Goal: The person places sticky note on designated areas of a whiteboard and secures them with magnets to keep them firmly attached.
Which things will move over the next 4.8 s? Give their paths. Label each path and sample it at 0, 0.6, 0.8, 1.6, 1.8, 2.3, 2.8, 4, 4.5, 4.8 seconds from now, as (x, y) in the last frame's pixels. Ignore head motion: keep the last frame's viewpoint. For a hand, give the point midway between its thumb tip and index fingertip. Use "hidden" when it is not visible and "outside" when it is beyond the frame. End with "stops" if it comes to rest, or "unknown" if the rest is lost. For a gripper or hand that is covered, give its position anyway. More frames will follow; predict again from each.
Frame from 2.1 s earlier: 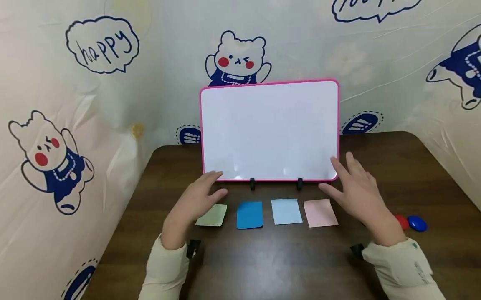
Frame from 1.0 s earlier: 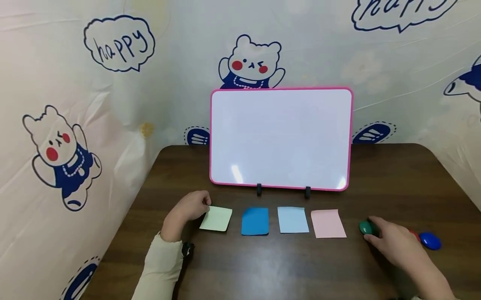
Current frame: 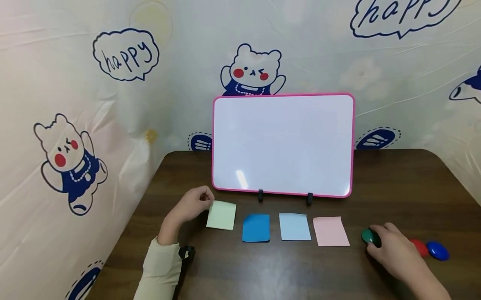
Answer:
light green sticky note: (222, 215) (223, 176) (224, 171) (228, 139) (227, 136) (227, 132) stops
round green magnet: (370, 237) (370, 237) (370, 237) (370, 237) (370, 237) (370, 237) (366, 234) (343, 203) (323, 195) (315, 186)
left hand: (204, 201) (204, 166) (205, 159) (209, 128) (209, 123) stops
right hand: (362, 239) (360, 239) (360, 240) (359, 238) (359, 238) (359, 238) (360, 238) (338, 208) (320, 200) (311, 191)

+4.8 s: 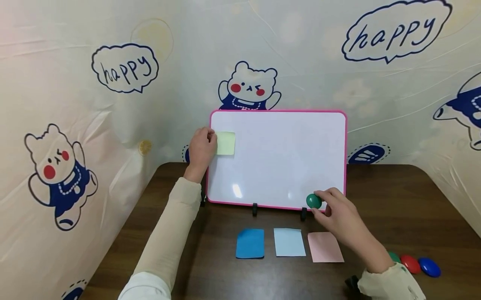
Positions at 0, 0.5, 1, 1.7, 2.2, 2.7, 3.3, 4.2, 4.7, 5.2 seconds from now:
round green magnet: (314, 201) (297, 191) (282, 184) (266, 173) (253, 162) (246, 151) (241, 145) (227, 140) stops
right hand: (306, 205) (289, 194) (275, 186) (258, 176) (245, 165) (239, 153) (234, 146) (220, 140) stops

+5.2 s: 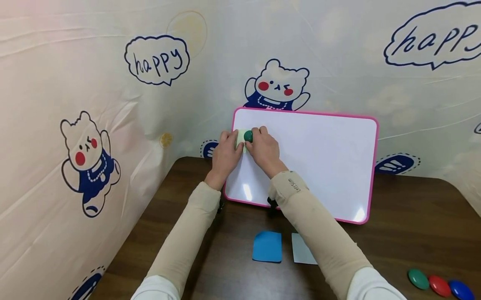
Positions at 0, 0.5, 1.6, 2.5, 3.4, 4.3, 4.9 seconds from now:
dark blue sticky note: (267, 247) (267, 247) (267, 247) (267, 247) (268, 245) (266, 242) (266, 231)
left hand: (233, 136) (234, 138) (235, 159) (248, 222) (252, 233) (252, 227) (253, 216)
right hand: (242, 137) (245, 137) (281, 162) (357, 212) (400, 251) (407, 268) (406, 267)

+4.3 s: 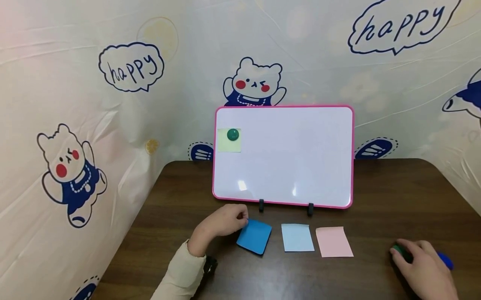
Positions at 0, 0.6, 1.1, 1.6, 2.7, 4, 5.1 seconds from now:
dark blue sticky note: (255, 236) (254, 225) (250, 213) (247, 210) (254, 200) (259, 195) (262, 189)
left hand: (239, 222) (240, 211) (235, 200) (233, 196) (240, 186) (244, 181) (246, 176)

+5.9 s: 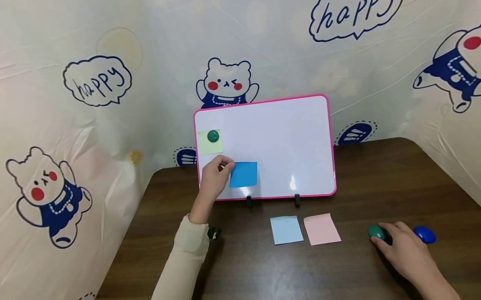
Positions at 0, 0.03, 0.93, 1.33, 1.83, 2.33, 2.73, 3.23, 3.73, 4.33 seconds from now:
dark blue sticky note: (243, 174) (244, 173) (241, 160) (241, 153) (241, 149) (240, 147) stops
left hand: (226, 163) (226, 163) (222, 150) (222, 144) (222, 140) (221, 138) (221, 136) (222, 135) (222, 134) (219, 130)

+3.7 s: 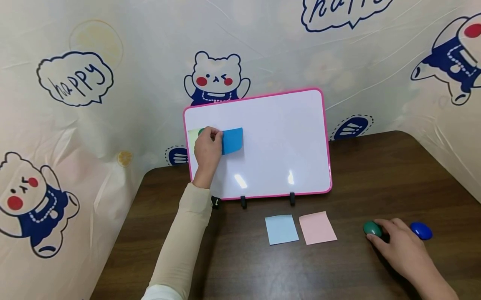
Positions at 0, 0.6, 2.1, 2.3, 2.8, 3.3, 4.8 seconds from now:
round green magnet: (372, 229) (372, 229) (371, 230) (371, 230) (371, 230) (370, 230) (342, 205)
right hand: (366, 230) (366, 229) (365, 230) (365, 231) (365, 231) (364, 231) (334, 208)

